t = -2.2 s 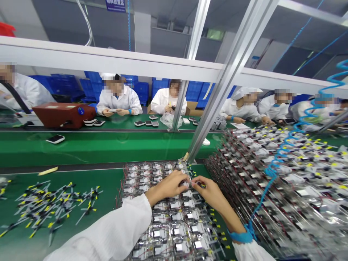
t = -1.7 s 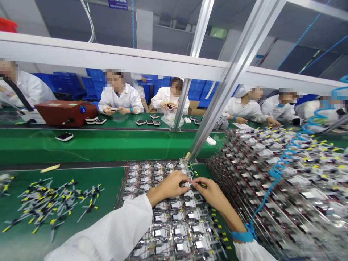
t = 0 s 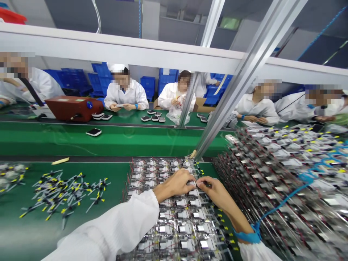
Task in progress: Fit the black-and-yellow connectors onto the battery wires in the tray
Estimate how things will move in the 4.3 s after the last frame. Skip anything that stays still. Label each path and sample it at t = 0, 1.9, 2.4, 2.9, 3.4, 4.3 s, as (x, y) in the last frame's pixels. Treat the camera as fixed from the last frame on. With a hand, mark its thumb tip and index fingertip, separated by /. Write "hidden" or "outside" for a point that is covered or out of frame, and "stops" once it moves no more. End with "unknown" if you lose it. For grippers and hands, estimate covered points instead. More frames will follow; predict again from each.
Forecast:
black-and-yellow connector: hidden (93, 207) (95, 205) (152, 220) (200, 178) (193, 172)
left hand: (195, 188)/(196, 183) (87, 216)/(91, 209) (89, 210)/(92, 210) (145, 221)/(148, 224) (195, 178)/(198, 178) (189, 178)/(192, 174)

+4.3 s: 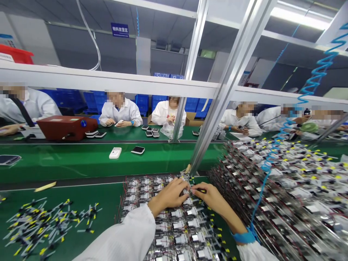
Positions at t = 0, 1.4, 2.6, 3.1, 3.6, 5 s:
black-and-yellow connector: hidden hidden hidden (92, 234) (114, 207) (187, 179)
left hand: (187, 196)/(189, 191) (189, 198)/(189, 193) (99, 219)/(110, 210) (89, 235)/(92, 238) (114, 212)/(116, 208) (183, 187)/(186, 181)

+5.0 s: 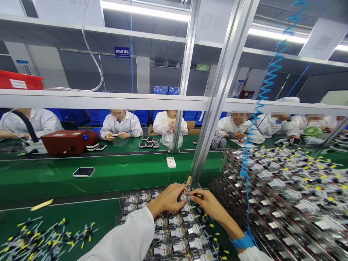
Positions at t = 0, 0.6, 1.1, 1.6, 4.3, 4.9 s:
black-and-yellow connector: hidden hidden hidden hidden (199, 200) (190, 189)
left hand: (185, 201)/(187, 195) (183, 203)/(184, 198) (185, 203)/(186, 199) (186, 204)/(186, 197) (201, 203)/(200, 198) (180, 194)/(187, 194)
right hand: (190, 196)/(187, 196) (186, 198)/(185, 198) (184, 198)/(185, 199) (188, 199)/(187, 201) (204, 212)/(202, 197) (196, 190)/(195, 193)

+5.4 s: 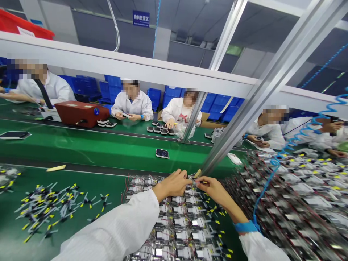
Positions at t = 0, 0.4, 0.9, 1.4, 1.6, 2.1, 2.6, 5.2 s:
clear plastic tray of batteries: (166, 219) (166, 219) (166, 219) (166, 219) (166, 219) (166, 219) (166, 219) (170, 238)
left hand: (183, 185)/(190, 185) (190, 187)/(191, 181) (191, 188)/(189, 182) (191, 188)/(189, 182) (191, 188)/(189, 183) (190, 188)/(189, 182) (190, 188)/(189, 183) (112, 242)/(122, 220)

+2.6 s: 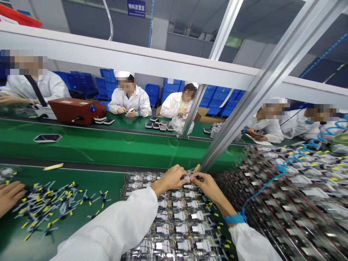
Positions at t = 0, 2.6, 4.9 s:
clear plastic tray of batteries: (166, 215) (170, 231) (167, 229)
left hand: (189, 183)/(189, 178) (112, 238)/(122, 216) (92, 227)/(99, 224)

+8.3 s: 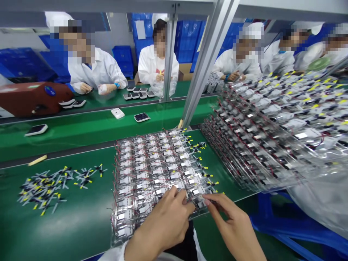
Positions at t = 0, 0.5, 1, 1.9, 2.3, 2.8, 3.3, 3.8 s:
black-and-yellow connector: (200, 199) (198, 199) (200, 200) (192, 200) (189, 202) stops
left hand: (185, 215)/(188, 215) (187, 211)/(189, 213) (186, 214)/(190, 214) (182, 212)/(191, 203) (186, 213)/(192, 207) stops
right hand: (206, 201)/(202, 198) (203, 202)/(200, 200) (203, 202)/(202, 202) (198, 203)/(195, 209) (195, 204)/(189, 206) (197, 204)/(193, 207) stops

